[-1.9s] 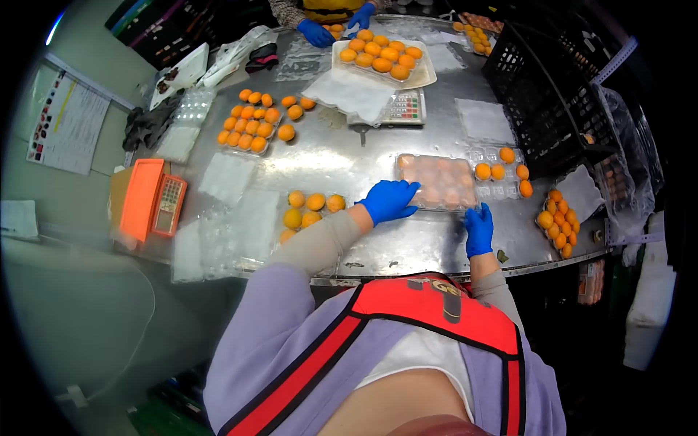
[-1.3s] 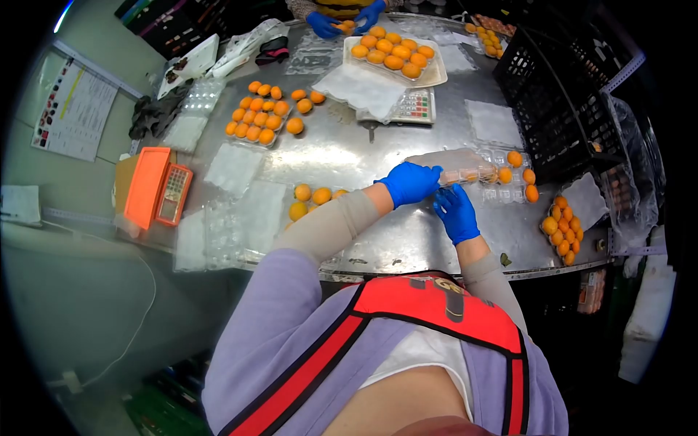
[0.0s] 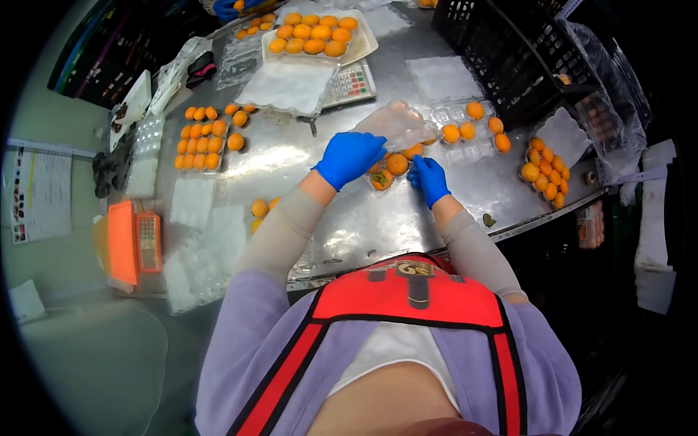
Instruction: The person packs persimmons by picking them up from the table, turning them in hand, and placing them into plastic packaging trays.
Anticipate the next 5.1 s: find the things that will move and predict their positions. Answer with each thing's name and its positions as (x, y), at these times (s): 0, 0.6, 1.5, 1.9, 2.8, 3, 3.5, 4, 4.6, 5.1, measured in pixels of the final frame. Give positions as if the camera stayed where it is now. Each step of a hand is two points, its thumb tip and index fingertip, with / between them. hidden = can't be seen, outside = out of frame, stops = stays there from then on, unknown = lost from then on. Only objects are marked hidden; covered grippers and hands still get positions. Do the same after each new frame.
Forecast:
clear plastic clamshell tray: (395, 144) (382, 137) stops
orange persimmon: (429, 136) (429, 136) (429, 136) (429, 136) (429, 154) (429, 155) (402, 149) (307, 223) (299, 226) (299, 226)
yellow-orange persimmon with green calyx: hidden (399, 142) (399, 142) (399, 142) (402, 149) (403, 148) (398, 145) (398, 145) (400, 145) (347, 181)
left hand: (380, 154)/(381, 146) (344, 106)/(345, 78) (394, 142)/(399, 127) (392, 146)/(401, 132) (401, 146)/(405, 139) (404, 147)/(404, 139) (378, 173)/(380, 158) (300, 241)/(294, 235) (296, 245)/(287, 238) (326, 250)/(304, 225)
right hand: (418, 157)/(414, 163) (436, 166)/(436, 162) (433, 160)/(436, 155) (427, 170)/(435, 162) (429, 165)/(430, 145) (429, 166)/(431, 145) (404, 158)/(410, 137) (310, 233)/(307, 213) (399, 148)/(408, 131) (353, 184)/(346, 171)

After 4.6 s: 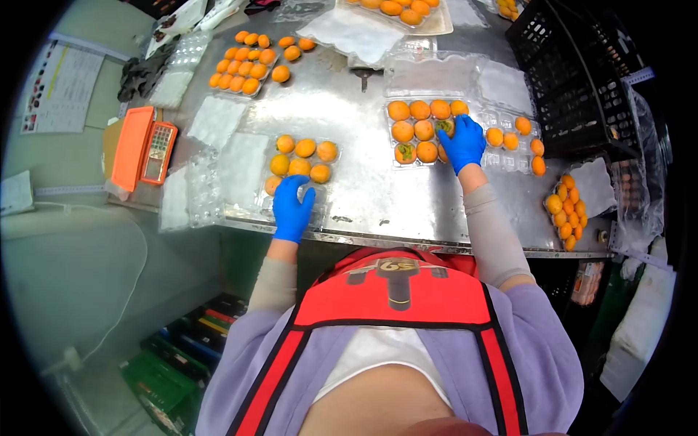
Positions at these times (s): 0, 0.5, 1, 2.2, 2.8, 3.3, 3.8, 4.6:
yellow-orange persimmon with green calyx: (445, 129) (387, 142) (310, 196) stops
orange persimmon: (459, 109) (459, 109) (459, 109) (443, 106) (385, 125) (294, 188) stops
left hand: (312, 191)/(305, 181) (344, 203)/(329, 172) (319, 209)/(305, 177) (408, 158)/(402, 114) (395, 147)/(376, 104) (300, 199)/(290, 174) (314, 181)/(312, 157) (424, 136)/(423, 121)
right hand: (443, 132)/(457, 119) (393, 146)/(388, 133) (360, 185)/(356, 173) (444, 117)/(458, 96) (437, 131)/(451, 100) (450, 157)/(458, 135) (491, 168)/(498, 156) (457, 159)/(460, 146)

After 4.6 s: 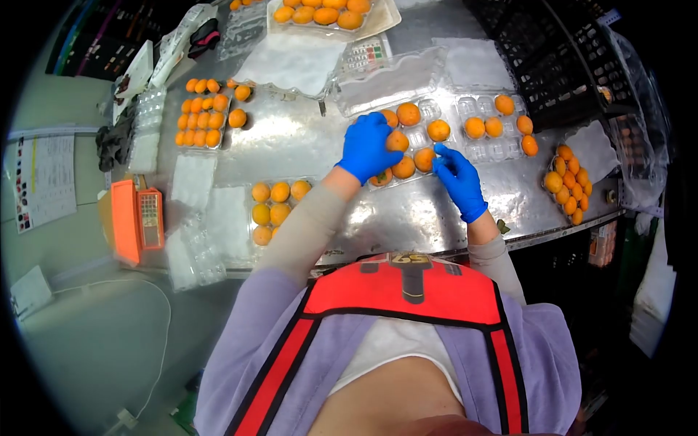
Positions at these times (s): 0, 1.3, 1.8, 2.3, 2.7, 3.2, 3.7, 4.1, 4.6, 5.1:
orange persimmon: (396, 142) (263, 253) stops
orange persimmon with green calyx: (381, 175) (381, 175) (381, 175) (381, 175) (381, 175) (377, 175) (382, 164) (393, 142) (396, 144) (412, 155)
left hand: (395, 151)/(391, 135) (275, 253)/(251, 248) (273, 260)/(258, 248) (273, 259)/(257, 246) (268, 267)/(257, 246) (293, 235)/(278, 210) (385, 182)/(371, 148) (397, 161)/(375, 118) (399, 169)/(379, 122) (398, 178)/(386, 116)
right hand: (436, 167)/(438, 150) (421, 151)/(421, 126) (410, 157)/(408, 136) (419, 149)/(420, 127) (401, 159)/(401, 134) (382, 187)/(367, 159) (383, 173)/(385, 140) (413, 137)/(397, 126) (419, 150)/(413, 117) (400, 181)/(422, 119)

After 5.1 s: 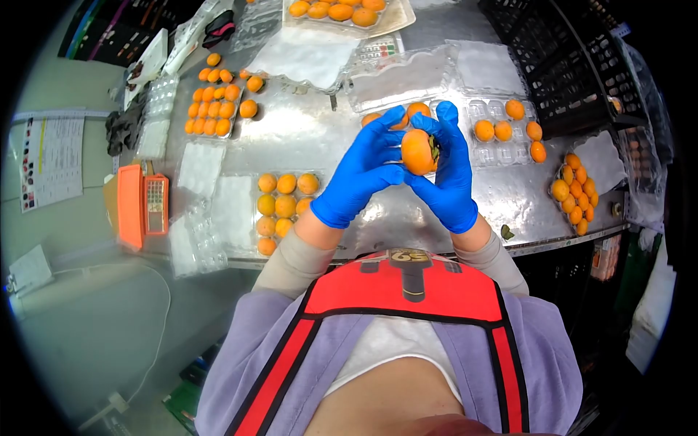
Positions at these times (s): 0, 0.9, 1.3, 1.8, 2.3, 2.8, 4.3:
orange persimmon with green calyx: (420, 152) (406, 158) (404, 158) (436, 137) (594, 159) hidden hidden
orange persimmon with green leaf: (410, 166) (410, 166) (410, 166) (410, 166) (410, 166) (410, 166) (438, 153)
left hand: (404, 172)/(395, 111) (406, 186)/(390, 124) (404, 158)/(398, 121) (397, 145)/(403, 131) (389, 153)/(393, 141) (390, 176)/(388, 154) (436, 164)/(436, 117)
right hand: (407, 177)/(431, 116) (410, 179)/(433, 110) (403, 180)/(424, 119) (426, 152)/(450, 118) (606, 165)/(595, 151) (540, 126)/(554, 96) (438, 169)/(463, 132)

